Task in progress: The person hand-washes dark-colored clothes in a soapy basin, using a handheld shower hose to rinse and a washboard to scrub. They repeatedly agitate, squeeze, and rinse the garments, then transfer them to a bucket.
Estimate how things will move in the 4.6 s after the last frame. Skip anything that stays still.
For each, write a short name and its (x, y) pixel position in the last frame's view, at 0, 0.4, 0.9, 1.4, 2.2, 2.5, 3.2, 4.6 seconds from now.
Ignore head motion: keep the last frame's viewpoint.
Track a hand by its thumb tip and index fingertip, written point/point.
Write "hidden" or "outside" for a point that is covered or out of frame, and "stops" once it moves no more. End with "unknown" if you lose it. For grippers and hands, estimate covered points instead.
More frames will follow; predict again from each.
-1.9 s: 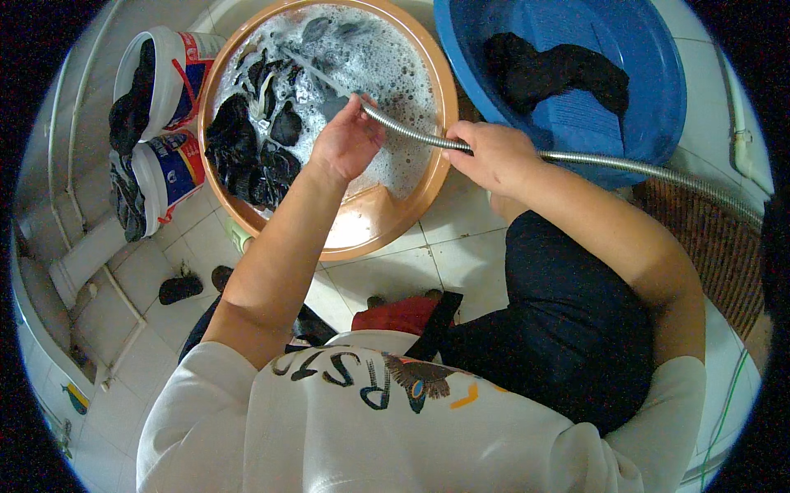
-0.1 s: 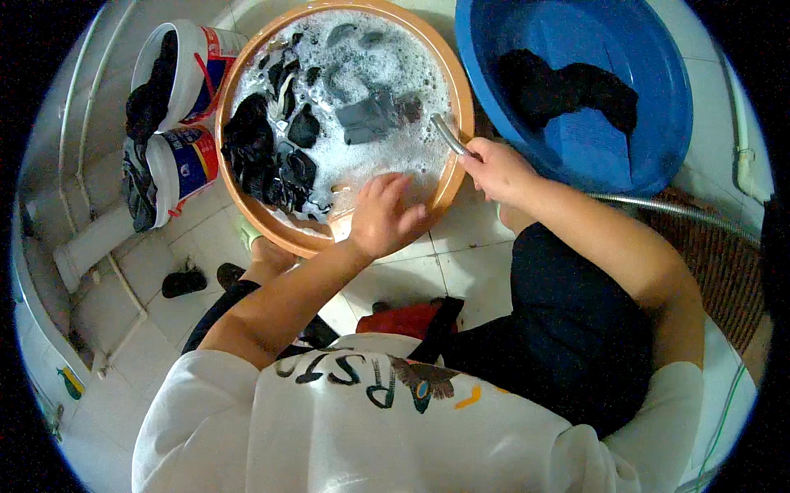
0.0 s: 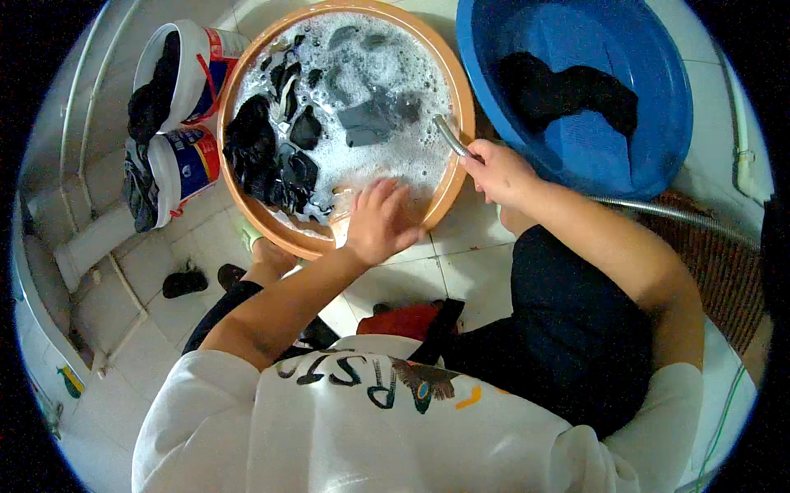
metal shower hose: (605, 201) (598, 197) (591, 187) (593, 188) (583, 181) (588, 173) (595, 179) (622, 192)
left hand: (418, 234)/(406, 185) (392, 249)/(398, 206) stops
right hand: (460, 159)/(467, 161) (462, 168)/(469, 164) (460, 175)/(467, 167) (461, 172)/(467, 165) (454, 180)/(459, 176) (464, 209)/(471, 197) (473, 225)/(477, 212) (465, 163)/(468, 160)

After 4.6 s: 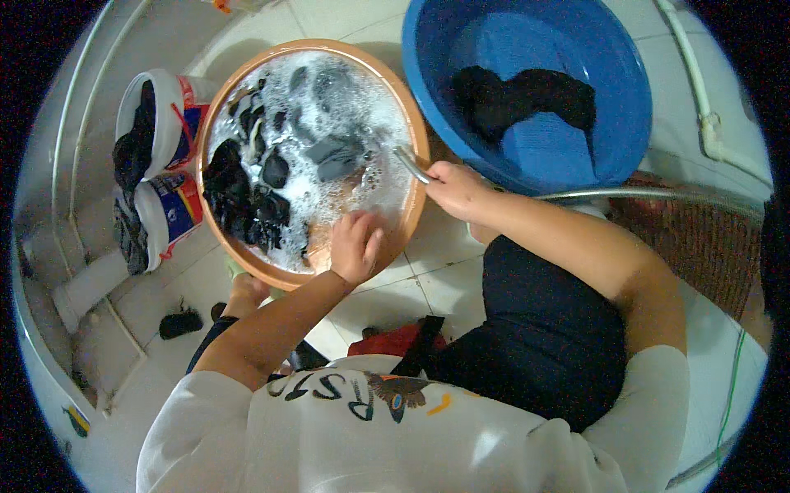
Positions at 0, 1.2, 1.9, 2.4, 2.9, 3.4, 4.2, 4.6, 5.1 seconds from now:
metal shower hose: (574, 194) (671, 181) (668, 184) (672, 182) (749, 170) stops
gray garment: (334, 155) (334, 155) (334, 155) (334, 155) (334, 155) (334, 155) (296, 159) (279, 195) (328, 165)
left hand: (379, 233)/(375, 213) (502, 123)/(490, 108) (573, 105)/(571, 94) (535, 180)/(537, 164) (509, 205)/(530, 170) (350, 201)/(340, 175) (280, 158)/(314, 152) (287, 183)/(300, 165) (306, 179)/(306, 183)
right hand: (427, 186)/(431, 183) (558, 85)/(560, 90) (549, 135)/(555, 135) (570, 104)/(577, 90) (589, 122)/(592, 119) (387, 153)/(366, 138) (311, 163)/(301, 149) (270, 233)/(261, 222) (357, 143)/(353, 113)

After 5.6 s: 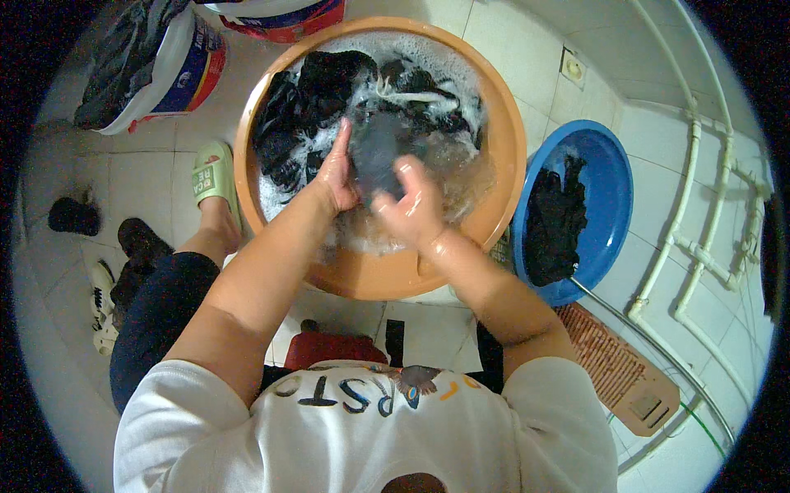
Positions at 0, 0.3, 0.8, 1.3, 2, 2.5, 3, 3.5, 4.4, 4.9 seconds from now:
gray garment: (380, 154) (367, 171) (392, 178) (420, 167) (453, 295) (481, 248) (486, 171) (429, 146) (590, 225) (429, 151)
left hand: (344, 120)/(387, 138) (335, 151)/(374, 158) (373, 179)/(369, 145) (426, 169)/(417, 151) (446, 320)/(425, 206) (454, 418)/(548, 309) (347, 184)/(352, 138) (291, 190)/(337, 152) (275, 211)/(331, 174) (289, 217)/(343, 183)
right hand: (383, 193)/(386, 164) (323, 216)/(339, 198) (419, 176)/(401, 156) (423, 192)/(443, 145) (449, 314)/(447, 271) (398, 257)/(424, 191) (573, 137)/(567, 139) (442, 204)/(447, 184) unknown

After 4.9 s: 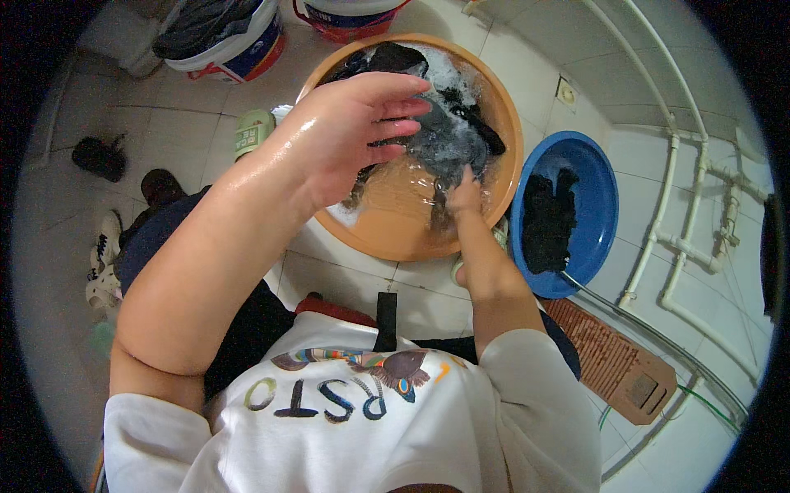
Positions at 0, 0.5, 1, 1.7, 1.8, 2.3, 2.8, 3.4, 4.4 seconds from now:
gray garment: (444, 148) (463, 174) (545, 158) (465, 117) (478, 137) (458, 124) (438, 143) (440, 146) (547, 199)
left hand: (410, 76)/(425, 86) (430, 129)/(420, 111) (457, 180)/(465, 119) (520, 163)/(529, 111) (509, 198)/(525, 154) (445, 87)/(465, 96) (415, 109)/(428, 109) (416, 123)/(416, 124) (411, 77)/(414, 82)
right hand: (454, 186)/(467, 170) (492, 162)/(483, 164) (685, 322)/(698, 236) (511, 150)/(452, 138) (544, 155)/(481, 122) (553, 122)/(502, 100) (469, 164)/(463, 150) (512, 156)/(485, 155) (462, 183)/(475, 166)

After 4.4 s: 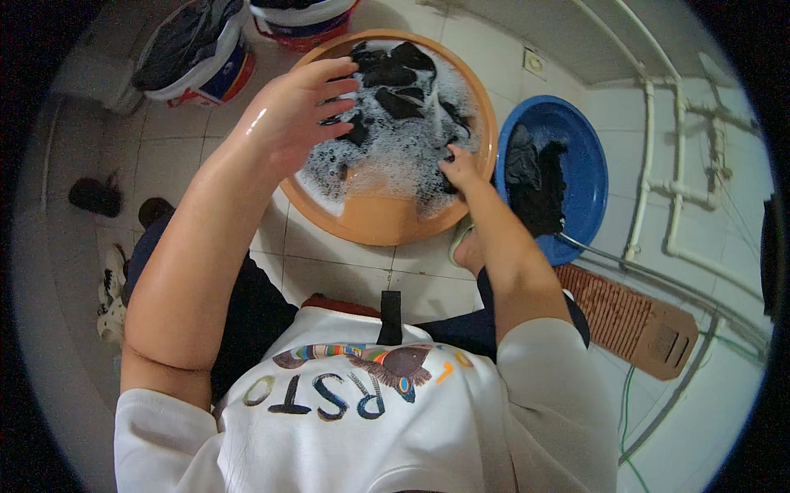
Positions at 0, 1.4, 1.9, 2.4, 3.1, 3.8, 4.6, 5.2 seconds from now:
black garment: (395, 86) (437, 102) (414, 109) (423, 38) (510, 70) (413, 114) (430, 137) (539, 51)
left hand: (344, 59)/(356, 66) (421, 110)/(415, 87) (436, 106)/(426, 67) outside (352, 25)/(345, 33) (330, 48)/(344, 61) (328, 28)/(348, 40) (322, 20)/(345, 32)
right hand: (440, 163)/(450, 145) (493, 96)/(482, 89) (481, 81)/(481, 59) (409, 112)/(416, 97) (583, 27)/(568, 25) (425, 159)/(431, 133) (448, 163)/(455, 154) (691, 38)/(659, 9)

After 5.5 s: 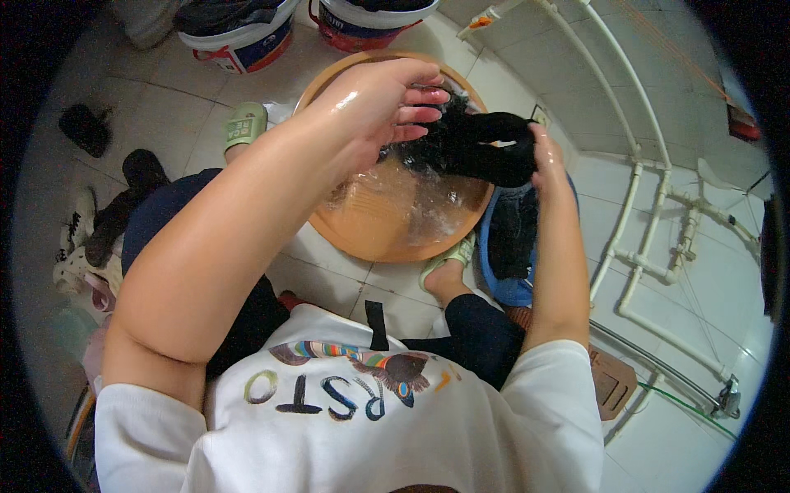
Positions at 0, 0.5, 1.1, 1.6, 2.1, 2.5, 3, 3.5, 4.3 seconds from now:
black garment: (475, 145) (443, 150) (438, 153) (444, 176) (599, 189) (491, 157) (441, 144) (444, 138) (532, 183)
left hand: (438, 68)/(441, 85) (422, 90)/(430, 106) (429, 109)/(428, 118) (439, 97)/(437, 103) (438, 95)/(439, 103) (431, 86)/(437, 100) (417, 86)/(426, 103) (415, 95)/(426, 113) (434, 163)/(431, 113)
right hand: (535, 124)/(522, 128) (427, 192)/(438, 171) (415, 207)/(421, 206) (460, 206)/(463, 188) (700, 230)/(701, 189) (535, 137)/(536, 133) (425, 195)/(443, 172) (434, 193)/(439, 186) (605, 177)/(602, 163)

